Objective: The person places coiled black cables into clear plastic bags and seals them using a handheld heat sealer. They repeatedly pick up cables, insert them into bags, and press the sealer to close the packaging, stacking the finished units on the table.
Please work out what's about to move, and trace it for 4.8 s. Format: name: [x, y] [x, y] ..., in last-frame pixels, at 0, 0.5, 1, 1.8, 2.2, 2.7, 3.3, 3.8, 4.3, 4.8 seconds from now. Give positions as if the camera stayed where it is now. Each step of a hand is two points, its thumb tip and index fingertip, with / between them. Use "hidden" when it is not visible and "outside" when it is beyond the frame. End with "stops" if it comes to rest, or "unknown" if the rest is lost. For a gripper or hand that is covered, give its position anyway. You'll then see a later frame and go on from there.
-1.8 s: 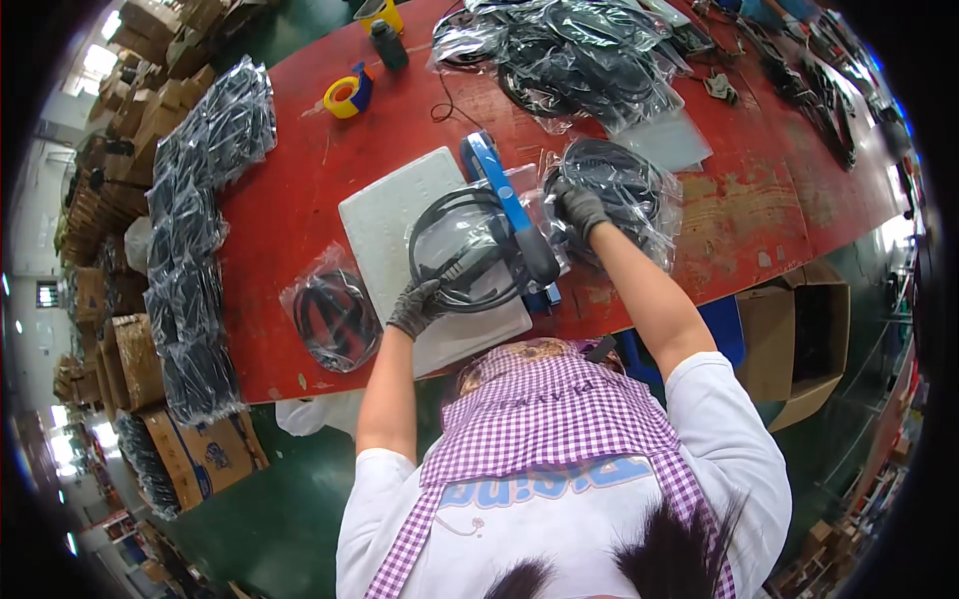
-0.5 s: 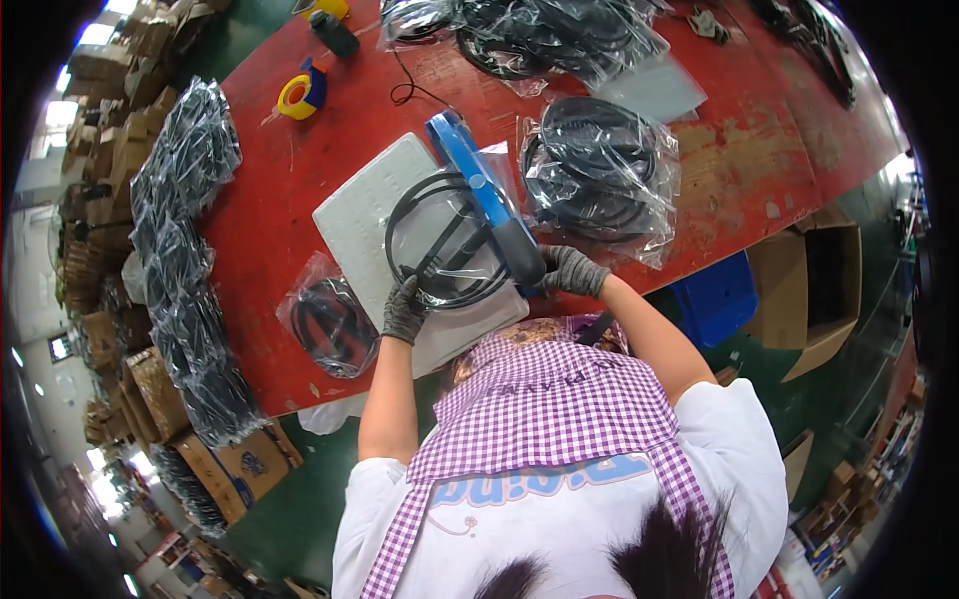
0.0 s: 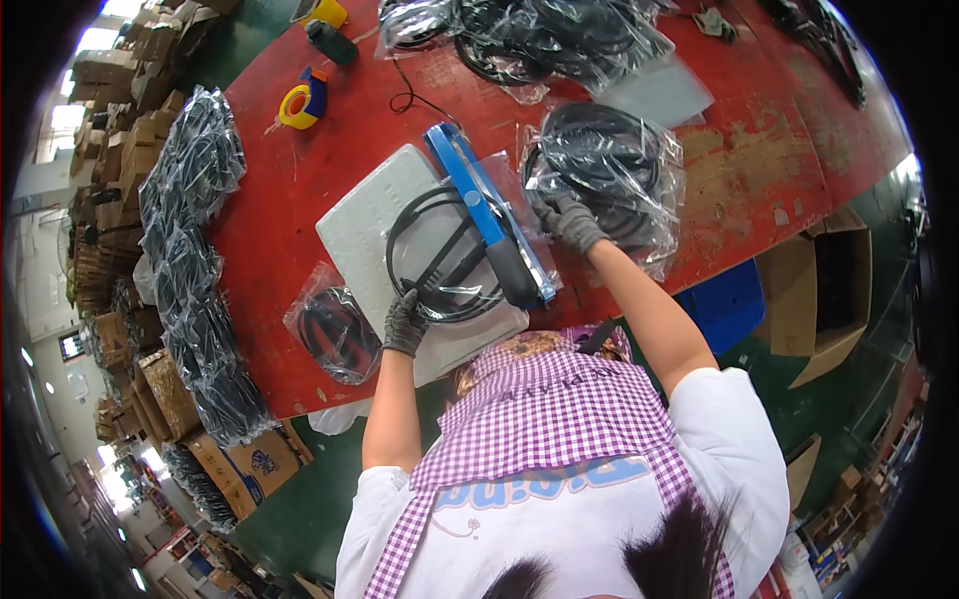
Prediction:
bagged black cable coil: [447, 255] [441, 253] [434, 251] [440, 245] [433, 253] [438, 247] [360, 309] [360, 323] [332, 328] [338, 335]
left hand: [413, 294]/[416, 285] [409, 295]/[404, 286] [407, 293]/[400, 284] [418, 297]/[400, 294] [453, 304]/[461, 300] [469, 280]/[474, 277] [317, 341]/[317, 338] [318, 347]/[309, 347] [370, 322]/[359, 313] [431, 326]/[431, 318]
right hand: [535, 207]/[549, 204] [493, 153]/[504, 146] [513, 284]/[509, 251] [514, 282]/[509, 251] [515, 280]/[509, 249] [517, 279]/[512, 247] [588, 237]/[587, 209] [619, 280]/[621, 278] [676, 222]/[668, 243] [670, 185]/[654, 204]

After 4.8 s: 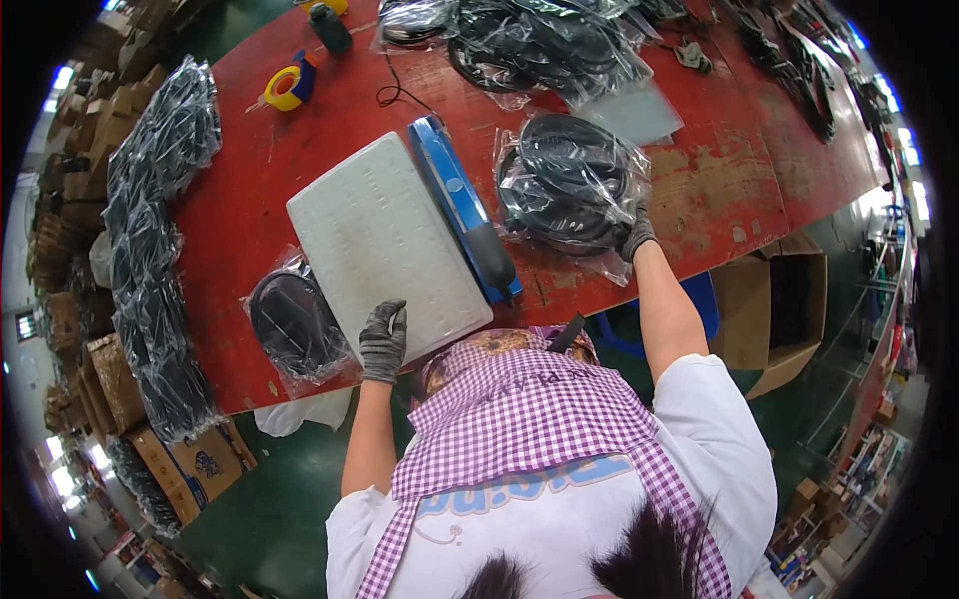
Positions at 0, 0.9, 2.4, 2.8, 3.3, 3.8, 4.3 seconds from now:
blue heat sealer: [465, 210] [465, 210] [459, 193] [455, 191] [456, 194] [466, 203] [466, 203]
bagged black cable coil: [571, 184] [396, 312] [402, 241] [398, 238] [401, 236] [397, 265] [288, 329]
left hand: [398, 312]/[398, 304] [352, 328]/[366, 317] [362, 286]/[355, 291] [373, 275]/[368, 281] [370, 271]/[369, 274] [379, 312]/[379, 304] [313, 347]/[314, 347]
right hand: [636, 198]/[619, 215] [504, 304]/[518, 326] [486, 275]/[475, 252] [483, 273]/[473, 262] [484, 274]/[473, 261] [606, 236]/[588, 240] [628, 212]/[625, 224]

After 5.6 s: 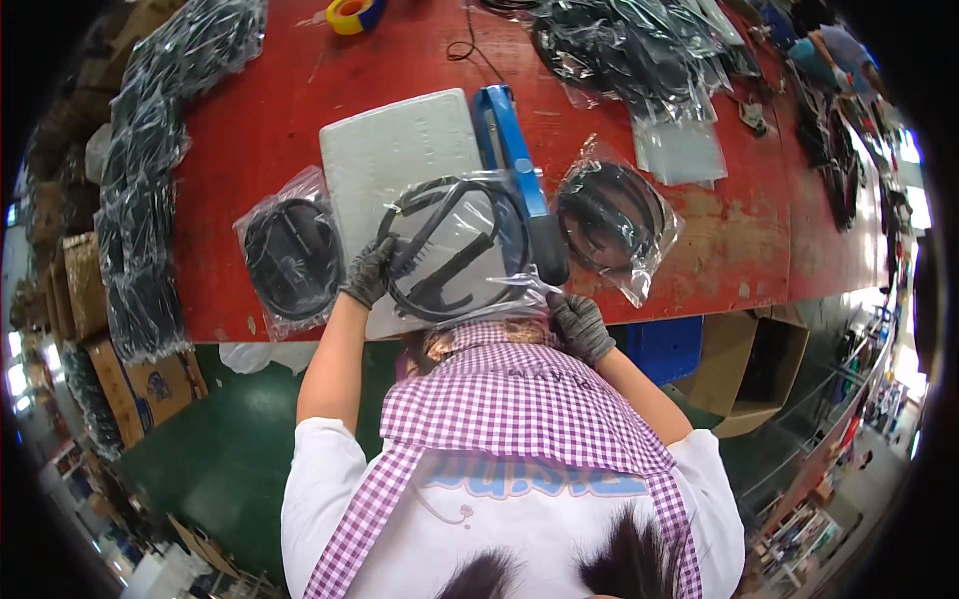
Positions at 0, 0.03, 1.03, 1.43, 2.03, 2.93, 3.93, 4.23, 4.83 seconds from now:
bagged black cable coil: [456, 249] [458, 242] [432, 200] [432, 200] [433, 195] [301, 261] [295, 254] stops
bagged black cable coil: [611, 219] [611, 219] [611, 219] [611, 219] [611, 219] [621, 208] [438, 270] [457, 219] [442, 197]
left hand: [388, 241]/[395, 238] [392, 232]/[399, 229] [366, 222]/[352, 215] [418, 273]/[427, 272] [441, 238]/[445, 237] [254, 262]/[253, 260] [378, 256]/[390, 245] [405, 205]/[409, 198] [388, 191]/[384, 185]
right hand: [549, 299]/[549, 318] [554, 291]/[551, 310] [520, 262]/[527, 234] [521, 262]/[526, 235] [523, 259]/[531, 230] [659, 254]/[655, 270] [530, 302]/[532, 316] [552, 267]/[549, 272] [520, 260]/[529, 225]

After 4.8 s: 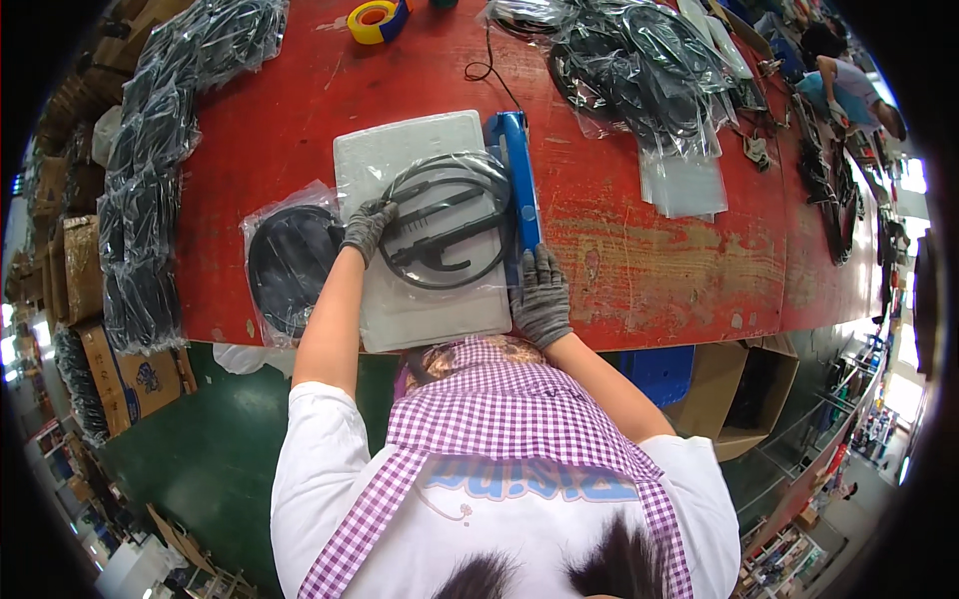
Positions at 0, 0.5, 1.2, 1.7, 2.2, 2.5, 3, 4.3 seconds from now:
blue heat sealer: [520, 198] [520, 199] [521, 201] [539, 212] stops
bagged black cable coil: [445, 220] [443, 223] [443, 222] [451, 265] [429, 277] [285, 268] [321, 266] [210, 108]
left hand: [393, 212]/[389, 204] [402, 272]/[398, 265] [394, 239]/[402, 243] [417, 302]/[430, 298] [403, 311]/[413, 301] [330, 315]/[341, 306] [354, 333]/[356, 324] [213, 138]/[222, 131]
right hand: [519, 286]/[530, 253] [523, 287]/[526, 259] [525, 283]/[527, 252] [515, 347]/[510, 329] [454, 293]/[448, 285] [344, 248]/[353, 248] [368, 276]/[383, 266] [333, 259]/[345, 241]

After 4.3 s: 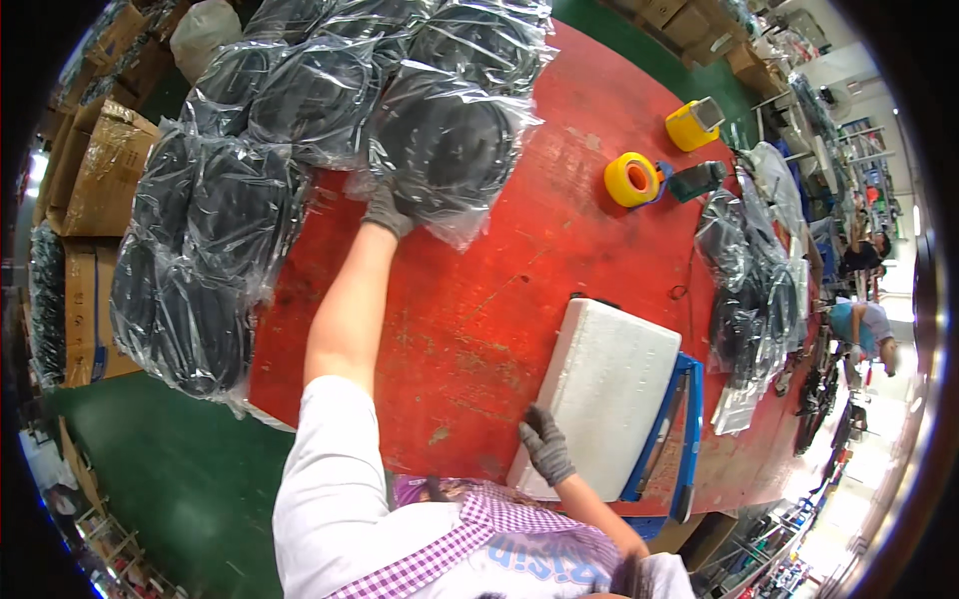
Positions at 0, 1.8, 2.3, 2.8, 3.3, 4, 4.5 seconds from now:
bagged black cable coil: [444, 147] [418, 146] stops
bagged black cable coil: hidden [737, 255] [753, 267] [716, 418] [707, 428] stops
bagged black cable coil: hidden hidden [785, 248] [785, 248] [785, 248] [771, 245] [806, 546]
left hand: [398, 172]/[412, 169] [590, 487]/[580, 457] [592, 496]/[580, 465] [597, 487]/[586, 456] [594, 497]/[582, 467] [601, 488]/[588, 460] [668, 511]/[690, 485]
right hand: [522, 427]/[531, 408] [715, 320]/[714, 315] [760, 295]/[757, 298] [736, 437]/[734, 433] [753, 224]/[735, 228] [765, 216]/[759, 213] [821, 461]/[811, 462]

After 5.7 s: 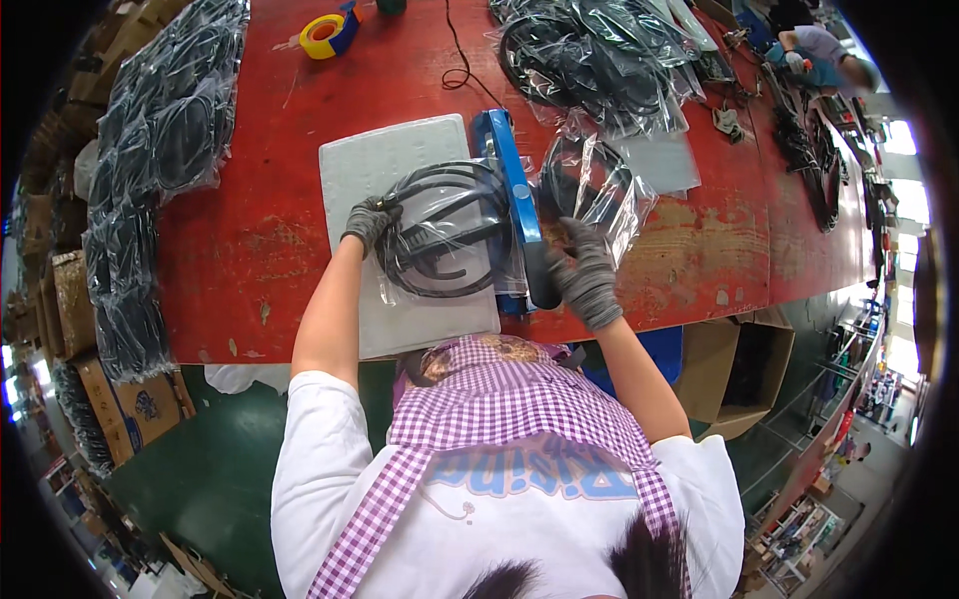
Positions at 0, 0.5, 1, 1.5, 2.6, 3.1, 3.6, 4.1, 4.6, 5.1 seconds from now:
blue heat sealer: [517, 210] [507, 196] [508, 192] [513, 194] [516, 216] [516, 216] [516, 216] [512, 205] [504, 198] [511, 194]
bagged black cable coil: [593, 187] [593, 187] [593, 187] [593, 187] [619, 152] [478, 218] [445, 260] [442, 224] [436, 224] [443, 217]
bagged black cable coil: [445, 231] [437, 228] [439, 231] [443, 230] [299, 288] stops
left hand: [401, 209]/[397, 206] [381, 196]/[386, 206] [382, 216]/[375, 224] [388, 253]/[392, 248] [315, 326]/[325, 326] [388, 274]/[446, 261] [398, 262]/[401, 258] [395, 223]/[392, 218] [379, 259]/[363, 259] [397, 258]/[394, 257]
right hand: [547, 251]/[568, 225] [512, 288]/[519, 258] [513, 286]/[520, 257] [512, 285]/[519, 257] [661, 128]/[650, 153] [617, 230]/[591, 262] [543, 308]/[539, 322] [526, 263]/[542, 227] [512, 283]/[518, 257] [514, 280]/[520, 255]

